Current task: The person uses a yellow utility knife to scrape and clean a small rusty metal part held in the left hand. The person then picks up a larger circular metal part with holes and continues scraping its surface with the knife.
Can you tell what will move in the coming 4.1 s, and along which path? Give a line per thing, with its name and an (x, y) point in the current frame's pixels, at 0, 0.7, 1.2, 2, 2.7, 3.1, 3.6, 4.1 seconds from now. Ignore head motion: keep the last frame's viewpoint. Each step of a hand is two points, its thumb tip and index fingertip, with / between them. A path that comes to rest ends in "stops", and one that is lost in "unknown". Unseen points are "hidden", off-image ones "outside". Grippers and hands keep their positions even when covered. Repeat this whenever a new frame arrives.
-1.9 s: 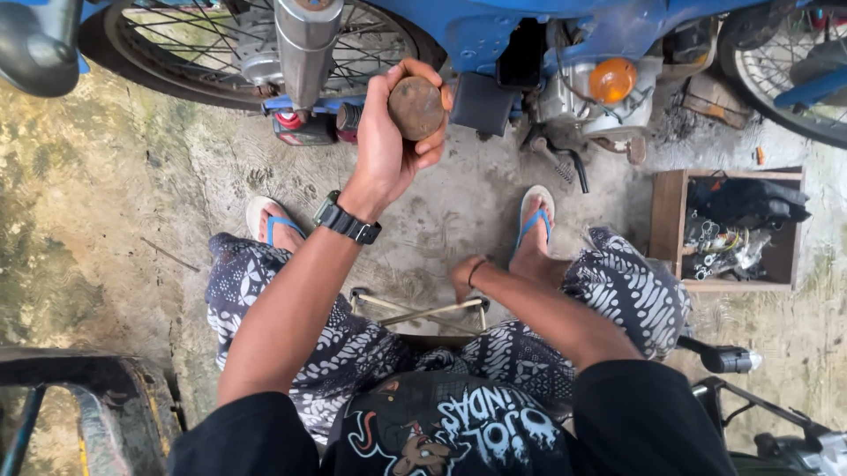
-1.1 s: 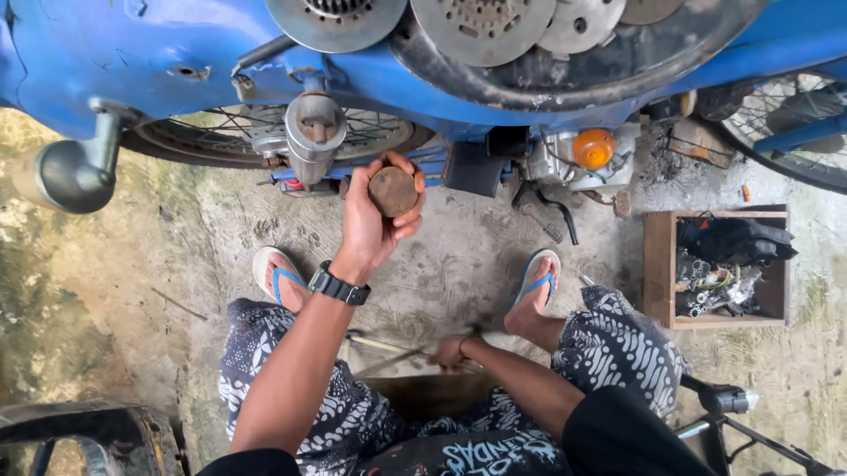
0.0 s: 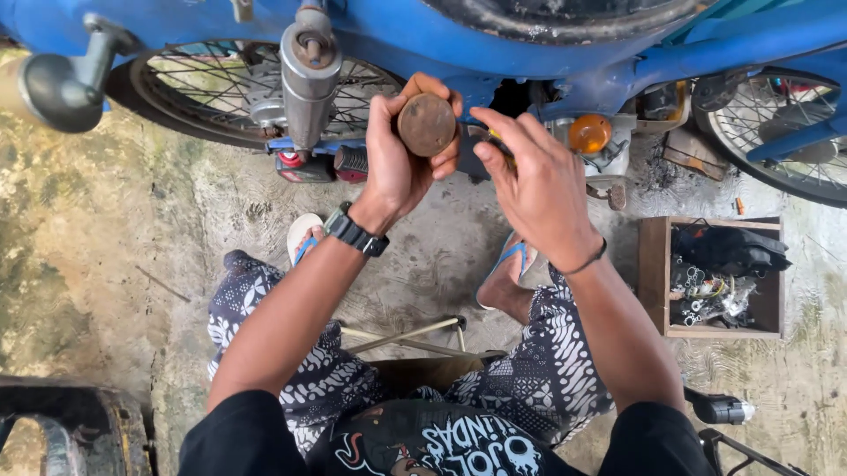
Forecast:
small round rusty metal part: (426, 124) (423, 162) stops
yellow utility knife: (492, 134) (463, 177) (464, 179) (468, 172) (461, 182) (456, 185) (454, 181) (457, 178)
left hand: (399, 91)/(439, 98) (403, 132)/(435, 139) stops
right hand: (477, 142)/(479, 113) (435, 169)/(461, 165) (434, 173)/(462, 171) (436, 170)/(466, 174) (434, 178)/(458, 177) stops

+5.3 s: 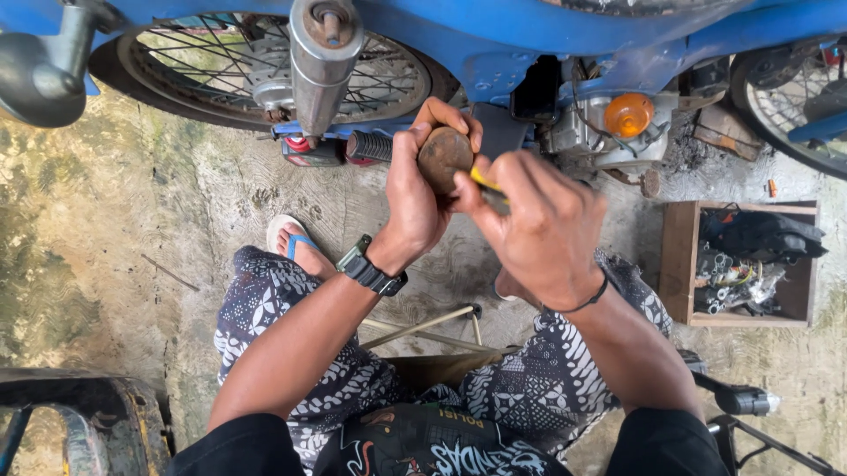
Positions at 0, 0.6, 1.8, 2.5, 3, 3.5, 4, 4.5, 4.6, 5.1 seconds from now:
yellow utility knife: (487, 184) (485, 184) (494, 175) (497, 176) (497, 173) (500, 169) (499, 176) (495, 179) (483, 191) (487, 190)

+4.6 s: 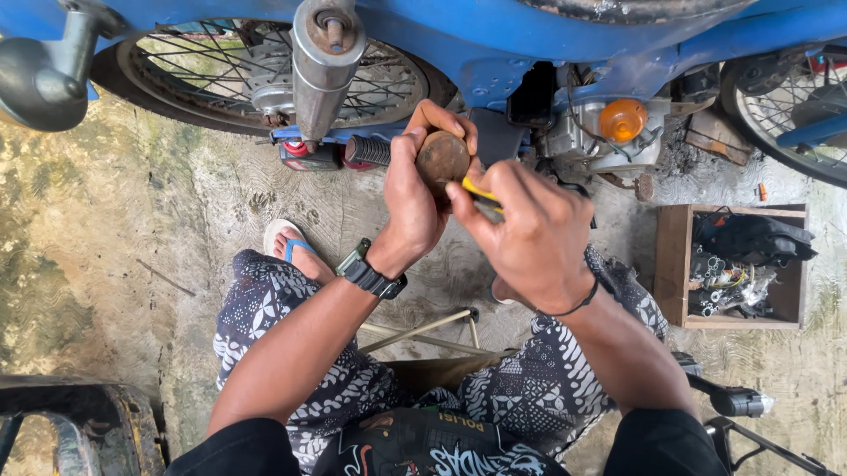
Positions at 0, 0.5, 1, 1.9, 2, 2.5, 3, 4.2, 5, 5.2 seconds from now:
yellow utility knife: (482, 193) (486, 192) (481, 193) (498, 180) (487, 191) (487, 192) (487, 190) (507, 183) (508, 195) (507, 195)
left hand: (416, 126)/(451, 132) (418, 127)/(452, 133) (415, 128)/(451, 132) (413, 129)/(449, 136) (414, 130)/(450, 135) (412, 128)/(450, 134) (412, 129)/(448, 134) (424, 131)/(458, 139) (432, 132)/(469, 140) (428, 136)/(465, 142)
right hand: (456, 184)/(488, 185) (456, 183)/(489, 181) (454, 182)/(490, 183) (465, 173)/(500, 176) (459, 185)/(493, 183) (460, 184)/(494, 185) (458, 186)/(492, 184) (472, 178)/(507, 184) (480, 180)/(514, 184) (479, 184)/(513, 185)

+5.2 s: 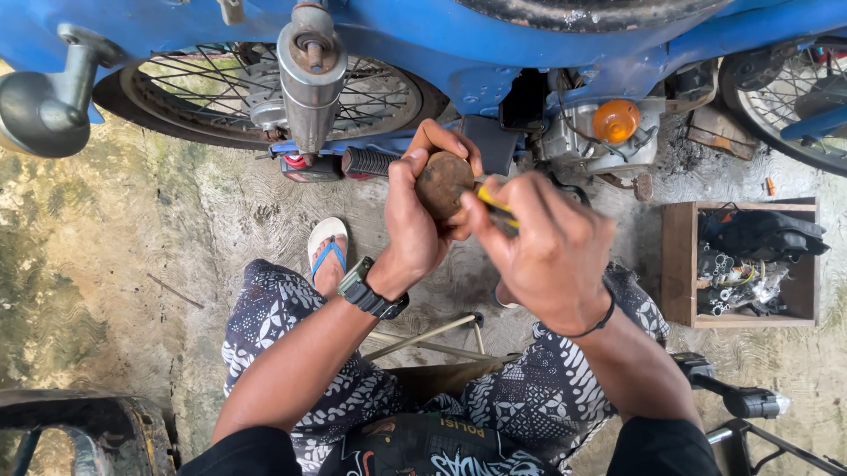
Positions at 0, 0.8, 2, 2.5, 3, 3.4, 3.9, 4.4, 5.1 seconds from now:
yellow utility knife: (496, 206) (493, 210) (506, 193) (507, 189) (501, 195) (499, 195) (492, 204) (487, 203) (495, 200)

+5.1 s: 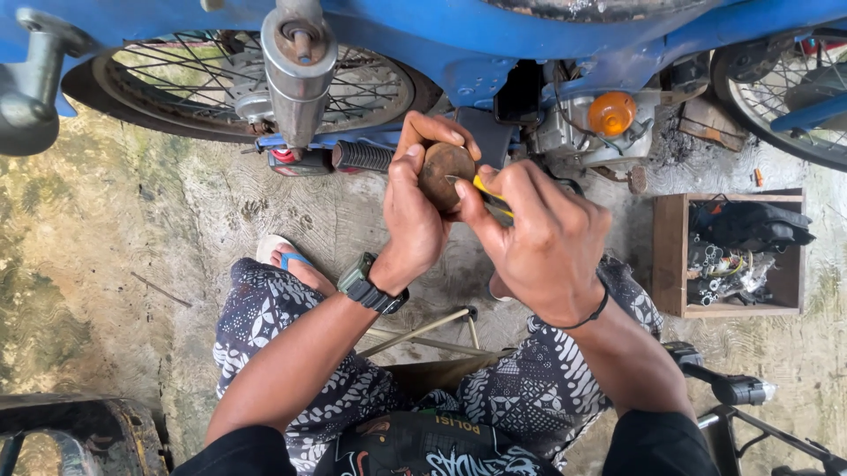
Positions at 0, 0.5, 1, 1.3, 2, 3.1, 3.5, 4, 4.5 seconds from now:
small round rusty metal part: (446, 176) (445, 176) (446, 170) (453, 172) (465, 168) outside outside hidden hidden
yellow utility knife: (491, 196) (489, 199) (492, 187) (531, 163) (497, 200) outside outside outside outside
left hand: (414, 145)/(452, 143) (412, 146)/(449, 146) (413, 143)/(450, 141) (418, 139)/(452, 143) (431, 131)/(460, 124) (481, 170)/(490, 172) (491, 174)/(495, 175) (497, 177)/(493, 178) (466, 117)/(470, 89)
right hand: (464, 185)/(496, 184) (459, 189)/(490, 189) (460, 186)/(489, 188) (492, 145)/(523, 149) (454, 219)/(474, 132) outside outside outside outside

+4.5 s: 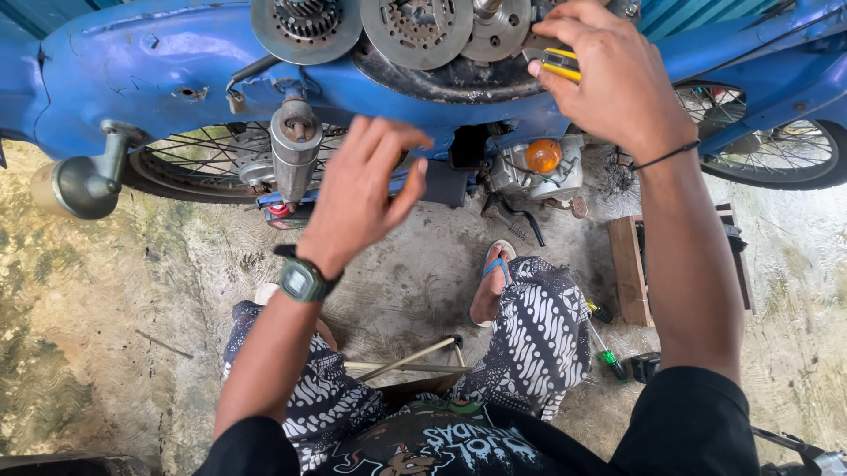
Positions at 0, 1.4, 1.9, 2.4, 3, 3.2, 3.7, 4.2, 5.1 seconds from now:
yellow utility knife: (557, 62) (415, 20) hidden hidden (579, 115) (556, 159) (497, 176) (472, 162) (473, 167)
rusty ring plate with holes and inner teeth: hidden hidden hidden hidden (519, 49) (489, 109) (429, 175) (430, 165) (430, 179)
large silver perforated disc: (416, 19) hidden outside (453, 3) (444, 27) (441, 36) stops
left hand: (419, 163)/(419, 146) outside/(331, 1) (380, 1)/outside (439, 45)/outside (434, 46)/(444, 8) (420, 94)/(446, 69) (375, 150)/(448, 122) (384, 151)/(445, 122) (391, 154)/(443, 140)
right hand: (538, 70)/(543, 34) (411, 32)/outside unknown

